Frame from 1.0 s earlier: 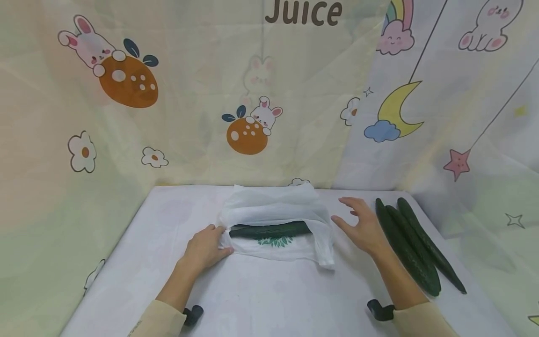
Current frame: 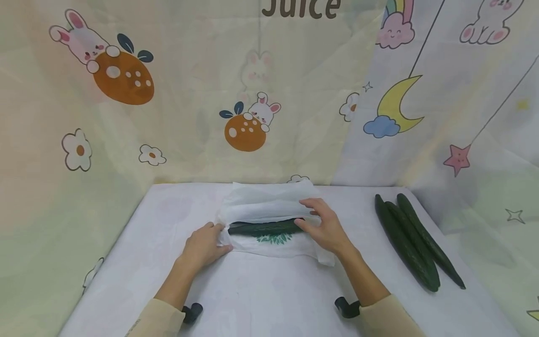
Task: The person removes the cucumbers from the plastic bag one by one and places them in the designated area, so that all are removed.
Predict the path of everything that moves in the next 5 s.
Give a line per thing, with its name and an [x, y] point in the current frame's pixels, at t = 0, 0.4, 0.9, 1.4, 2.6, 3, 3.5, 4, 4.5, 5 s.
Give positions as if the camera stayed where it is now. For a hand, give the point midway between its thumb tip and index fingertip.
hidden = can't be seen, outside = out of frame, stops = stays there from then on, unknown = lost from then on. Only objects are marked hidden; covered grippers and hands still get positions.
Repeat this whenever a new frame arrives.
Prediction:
green cucumber: [269, 228] [269, 228] [269, 228] [267, 228] [268, 236] [268, 239] [268, 240] [270, 232] [270, 223] [273, 215]
right hand: [300, 214] [287, 221] [272, 226] [271, 225] [271, 237] [270, 241] [269, 241] [274, 236] [274, 227] [276, 218]

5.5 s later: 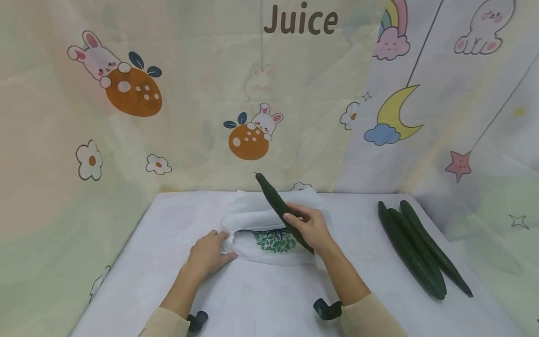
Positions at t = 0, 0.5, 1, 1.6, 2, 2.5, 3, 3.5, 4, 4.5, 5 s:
green cucumber: [285, 213] [294, 210] [305, 205] [334, 199] [350, 207] [368, 221] [378, 229] [387, 235] [383, 236] [380, 235] [378, 238]
right hand: [285, 211] [295, 204] [309, 196] [347, 189] [360, 196] [375, 207] [382, 215] [389, 220] [386, 223] [384, 226] [381, 228]

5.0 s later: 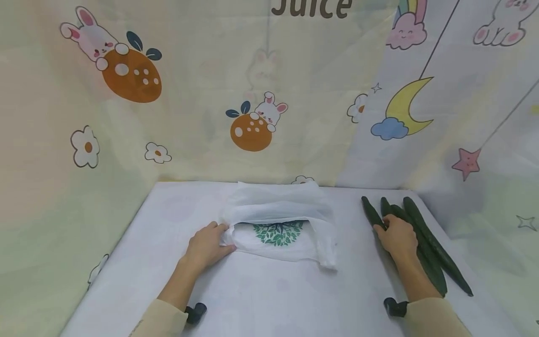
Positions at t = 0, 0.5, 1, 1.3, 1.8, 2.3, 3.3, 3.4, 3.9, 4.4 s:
right hand: [385, 225] [382, 223] [375, 220] [367, 217] [357, 213] [342, 211] [299, 215] [295, 217] [275, 225] [274, 223]

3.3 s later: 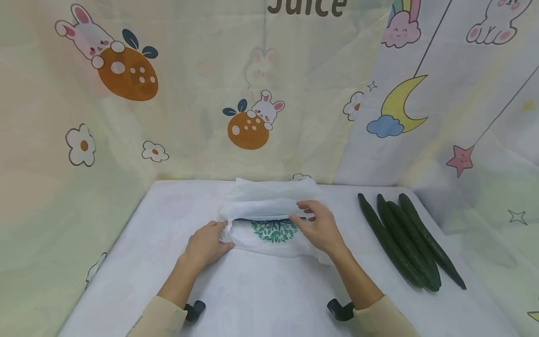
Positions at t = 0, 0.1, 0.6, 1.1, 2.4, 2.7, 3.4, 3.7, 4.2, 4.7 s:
right hand: [296, 213] [292, 214] [272, 223] [271, 221] [278, 217] [278, 218] [285, 221] [285, 223] [286, 228] [288, 232]

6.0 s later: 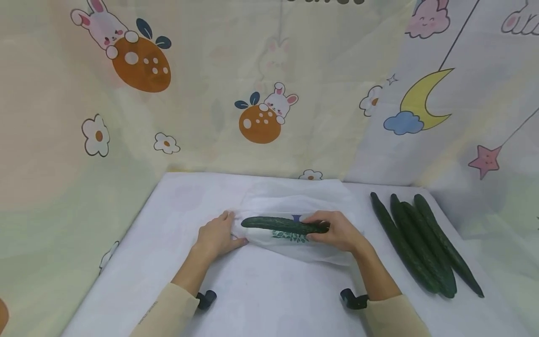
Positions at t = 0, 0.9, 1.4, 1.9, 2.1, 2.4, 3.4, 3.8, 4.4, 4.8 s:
green cucumber: [287, 225] [278, 192] [280, 171] [296, 145] [325, 130] [376, 104] [462, 144] [437, 127] [292, 136] [244, 161]
white plastic bag with tree print: [296, 219] [293, 221] [292, 220] [294, 219] [294, 218] [296, 213] [296, 208] [297, 215] stops
right hand: [306, 232] [294, 204] [295, 187] [310, 166] [331, 152] [365, 135] [476, 143] [417, 139] [297, 158] [259, 180]

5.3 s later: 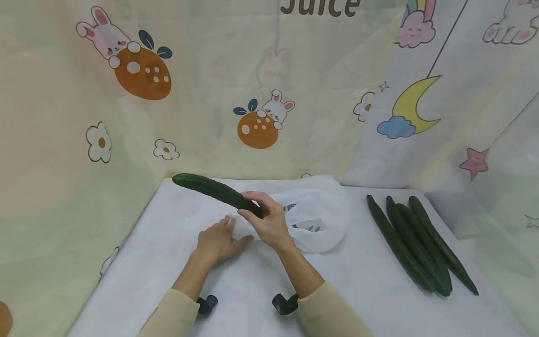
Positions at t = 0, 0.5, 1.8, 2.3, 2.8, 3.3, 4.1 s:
green cucumber: [224, 193] [292, 136] [426, 117] [394, 153] [386, 184] [377, 203] [375, 227]
white plastic bag with tree print: [300, 216] [290, 216] [298, 241] stops
right hand: [243, 205] [289, 161] [413, 143] [397, 165] [391, 190] [386, 208] [374, 220]

